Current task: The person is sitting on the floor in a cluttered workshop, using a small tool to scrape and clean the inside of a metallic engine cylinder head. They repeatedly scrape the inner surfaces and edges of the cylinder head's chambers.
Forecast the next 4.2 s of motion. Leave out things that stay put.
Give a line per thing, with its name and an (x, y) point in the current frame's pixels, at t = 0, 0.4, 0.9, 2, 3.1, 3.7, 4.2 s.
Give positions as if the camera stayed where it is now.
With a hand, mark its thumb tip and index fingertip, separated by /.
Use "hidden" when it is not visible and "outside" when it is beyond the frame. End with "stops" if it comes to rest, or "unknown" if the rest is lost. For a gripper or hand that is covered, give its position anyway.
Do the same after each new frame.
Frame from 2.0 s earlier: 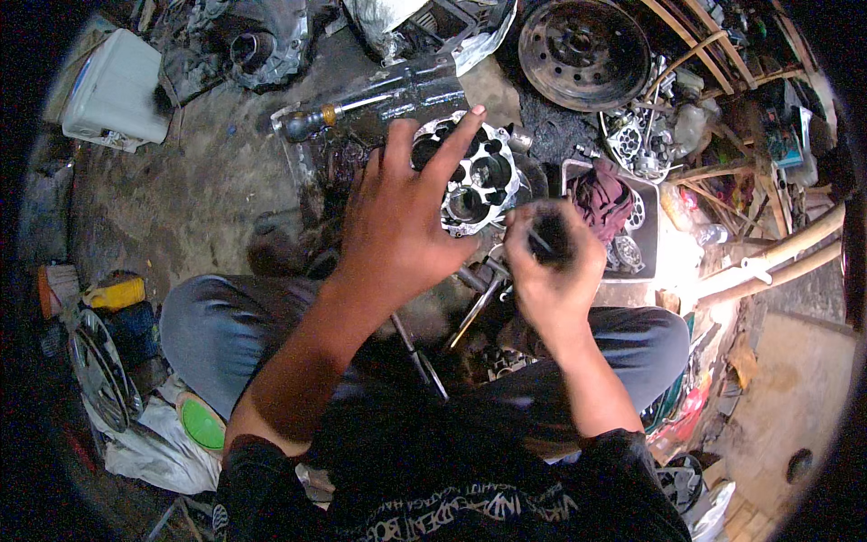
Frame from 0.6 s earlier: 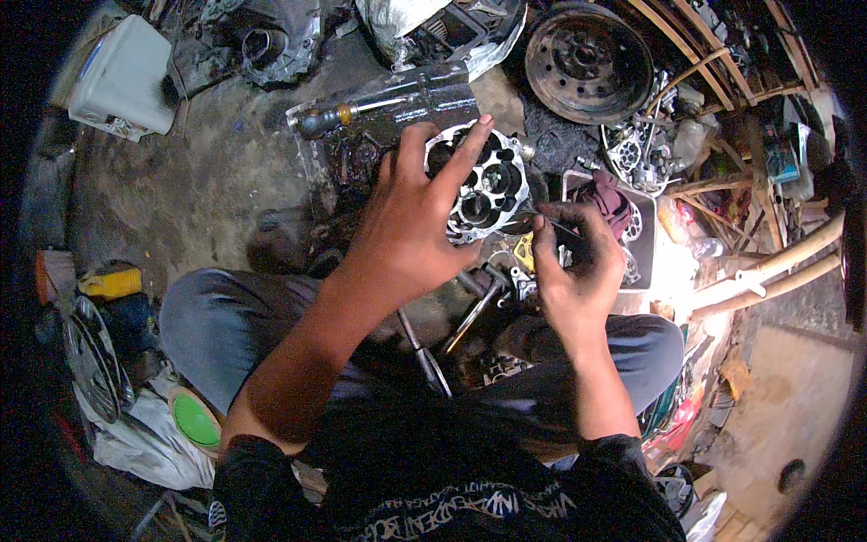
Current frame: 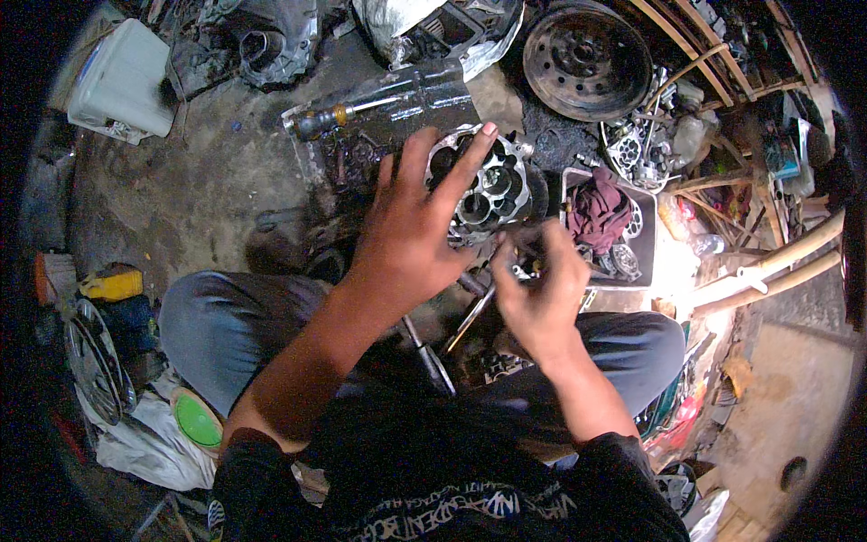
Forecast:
small metal scraper blade: (522, 252) (529, 248) (535, 241) (532, 240) (542, 226) (561, 221) (566, 210)
right hand: (498, 245)/(518, 239) (497, 245)/(521, 248) (503, 234)/(528, 239) (502, 230)/(528, 230) (514, 222)/(535, 217) (539, 211)/(557, 212) (544, 204)/(558, 193)

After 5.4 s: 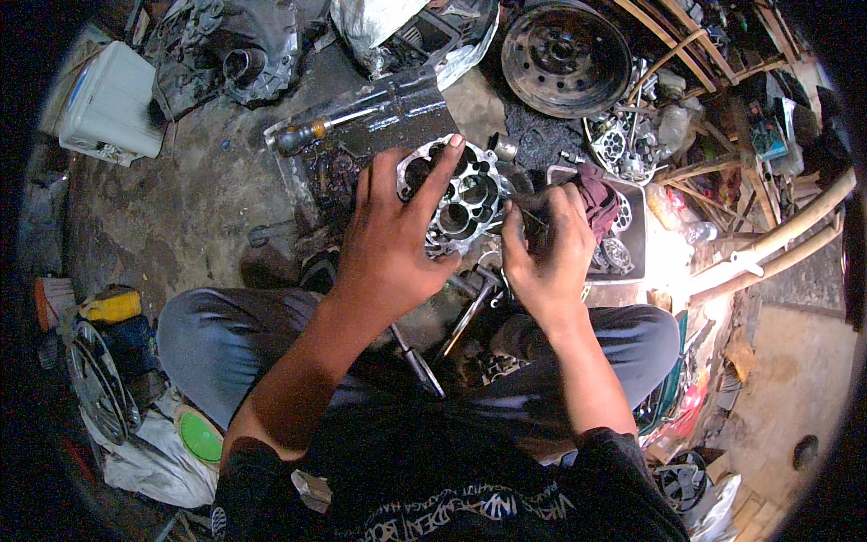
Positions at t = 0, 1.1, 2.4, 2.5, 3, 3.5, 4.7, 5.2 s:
silver engine cylinder head with round bores: (451, 192) (452, 188) (452, 189) (447, 189) (446, 193) (438, 201) (442, 187) (434, 172)
small metal scraper blade: (530, 214) (546, 196) (561, 180) (561, 182) (500, 211) (498, 202) hidden hidden
left hand: (444, 254)/(461, 138) (444, 251)/(459, 135) (441, 250)/(459, 132) (438, 250)/(456, 132) (436, 252)/(450, 135) (430, 266)/(444, 145) (452, 248)/(453, 126) (456, 224)/(408, 111)
right hand: (513, 211)/(532, 206) (524, 196)/(530, 191) (537, 171)/(539, 175) (539, 172)/(542, 172) (490, 213)/(500, 212) (495, 209)/(500, 203) (490, 191)/(498, 179) (560, 146)/(564, 123)

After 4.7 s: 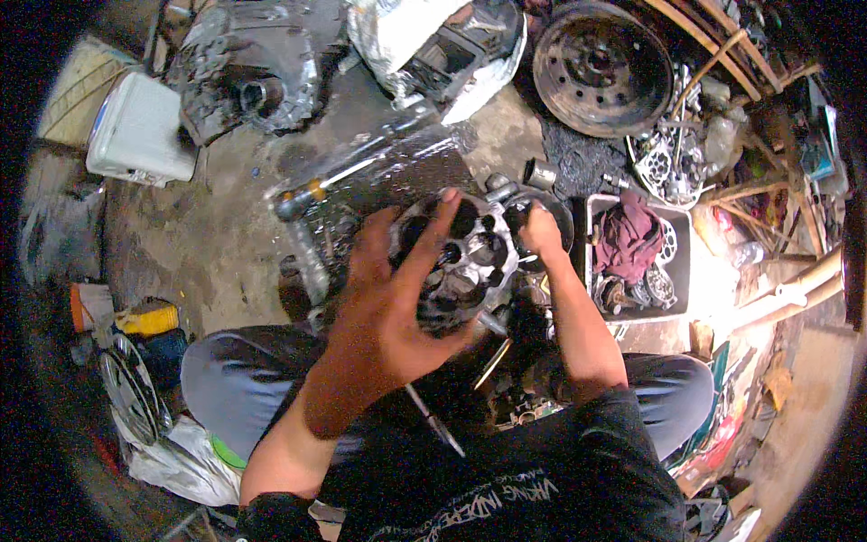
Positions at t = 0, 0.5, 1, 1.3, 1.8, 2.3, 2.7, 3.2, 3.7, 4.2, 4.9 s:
silver engine cylinder head with round bores: (451, 257) (440, 243) (418, 227) (414, 232) (430, 239) (430, 246) (431, 244) stops
small metal scraper blade: hidden hidden (500, 268) (489, 260) (477, 289) (480, 291) (500, 274) (486, 281) (487, 281) (487, 269) (489, 264)
left hand: (466, 316)/(460, 190) (471, 291)/(402, 180) (464, 273)/(373, 177) (439, 242)/(374, 189) (402, 205)/(395, 175) (392, 210)/(395, 184) (390, 207)/(394, 181) (396, 210)/(400, 183) (401, 206)/(399, 178) (405, 204)/(398, 179) (354, 189)/(390, 190)
right hand: (527, 220)/(536, 206) (588, 205)/(595, 172) (501, 281)/(508, 264) (488, 282)/(494, 264) (479, 301)/(491, 305) (486, 301)/(494, 303) (495, 293)/(508, 299) (487, 288)/(498, 295) (487, 292)/(500, 299) (487, 288)/(498, 291) (488, 282)/(501, 290)

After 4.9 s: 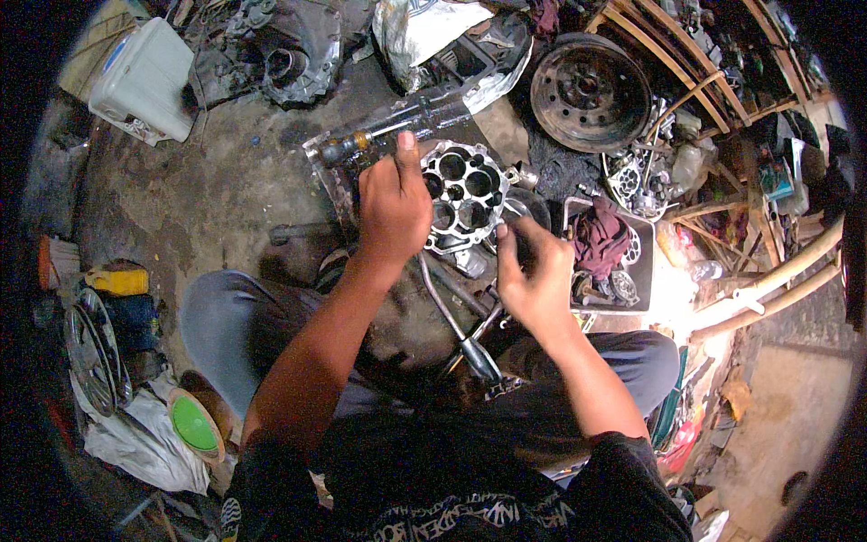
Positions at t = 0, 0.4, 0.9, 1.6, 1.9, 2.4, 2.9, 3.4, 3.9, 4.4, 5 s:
silver engine cylinder head with round bores: (458, 195) (460, 197) (461, 197) (447, 178) (431, 161) (438, 170) stops
small metal scraper blade: (501, 221) (495, 229) (497, 232) (509, 231) (495, 230) (482, 219) (472, 227) (469, 229) (476, 225) (485, 214) (503, 227)
left hand: (407, 138)/(421, 154) (428, 140)/(433, 160) (444, 151)/(439, 149) (408, 145)/(408, 141) (394, 134)/(389, 125) (418, 138)/(413, 123) (408, 136)/(412, 126) (406, 133)/(410, 125) (407, 133)/(411, 125) (406, 135)/(411, 126) (422, 150)/(413, 125)
right hand: (500, 235)/(509, 244) (494, 242)/(502, 251) (494, 247)/(504, 257) (514, 240)/(525, 236) (498, 238)/(509, 238) (488, 227)/(495, 221) (474, 246)/(482, 239) (467, 252)/(475, 242) (470, 251)/(479, 238) (481, 239)/(488, 228) (509, 239)/(511, 216)

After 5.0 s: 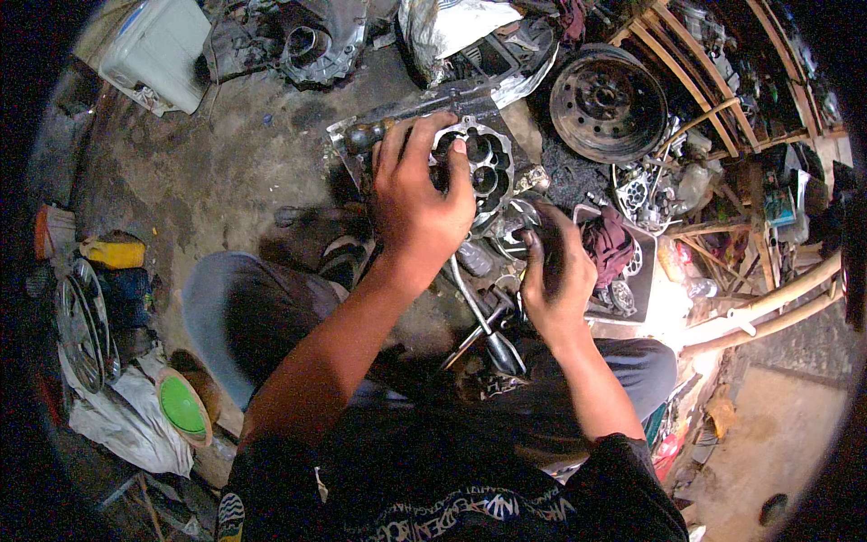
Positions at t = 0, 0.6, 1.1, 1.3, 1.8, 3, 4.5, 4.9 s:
silver engine cylinder head with round bores: (469, 169) (468, 170) (468, 169) (468, 170) (467, 171) (463, 167) (451, 163) (452, 166)
small metal scraper blade: (526, 228) (503, 234) (501, 242) (513, 230) (512, 230) (526, 209) (525, 209) (505, 219)
left hand: (456, 143)/(449, 117) (448, 149)/(449, 117) (435, 150)/(446, 116) (434, 149)/(445, 115) (437, 148)/(444, 118) (458, 157)/(438, 111) (436, 158)/(407, 119) (434, 162)/(407, 119)
right hand: (530, 240)/(535, 218) (510, 248)/(515, 235) (502, 258)/(512, 247) (510, 251)/(518, 242) (506, 248)/(520, 237) (528, 223)/(537, 216) (522, 227)/(528, 226) (507, 242)/(511, 233)

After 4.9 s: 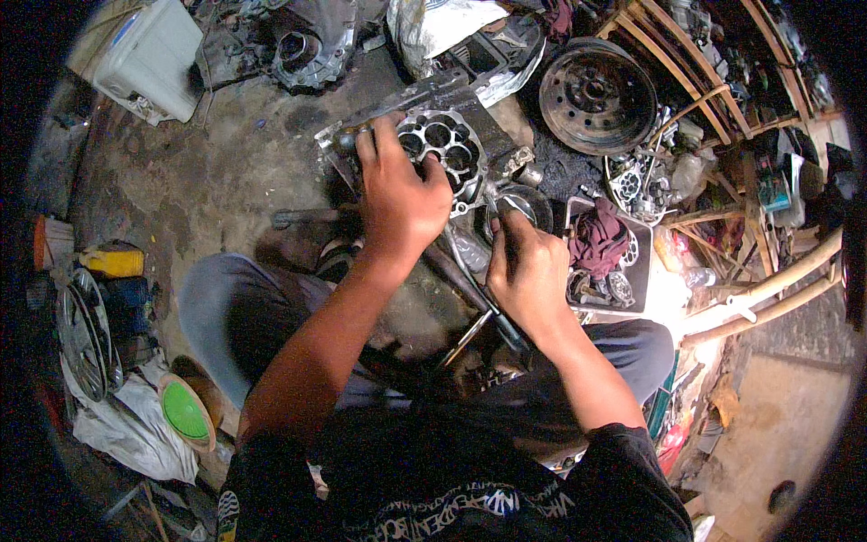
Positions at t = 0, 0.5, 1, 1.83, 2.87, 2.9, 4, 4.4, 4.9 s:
silver engine cylinder head with round bores: (439, 160) (438, 161) (439, 158) (425, 169) (439, 176) stops
small metal scraper blade: (493, 210) (484, 212) (477, 212) (507, 200) (506, 208) (502, 209) (495, 213) (506, 208) (494, 209)
left hand: (421, 158)/(393, 117) (421, 159)/(395, 117) (426, 157)/(398, 116) (434, 163)/(405, 120) (463, 234)/(478, 150) stops
right hand: (495, 232)/(499, 223) (486, 236)/(494, 235) (486, 230)/(491, 227) (507, 207)/(514, 198) (504, 216)/(513, 219) (503, 217)/(511, 221) (496, 229)/(500, 229) (509, 221)/(519, 204) (497, 228)/(507, 210)

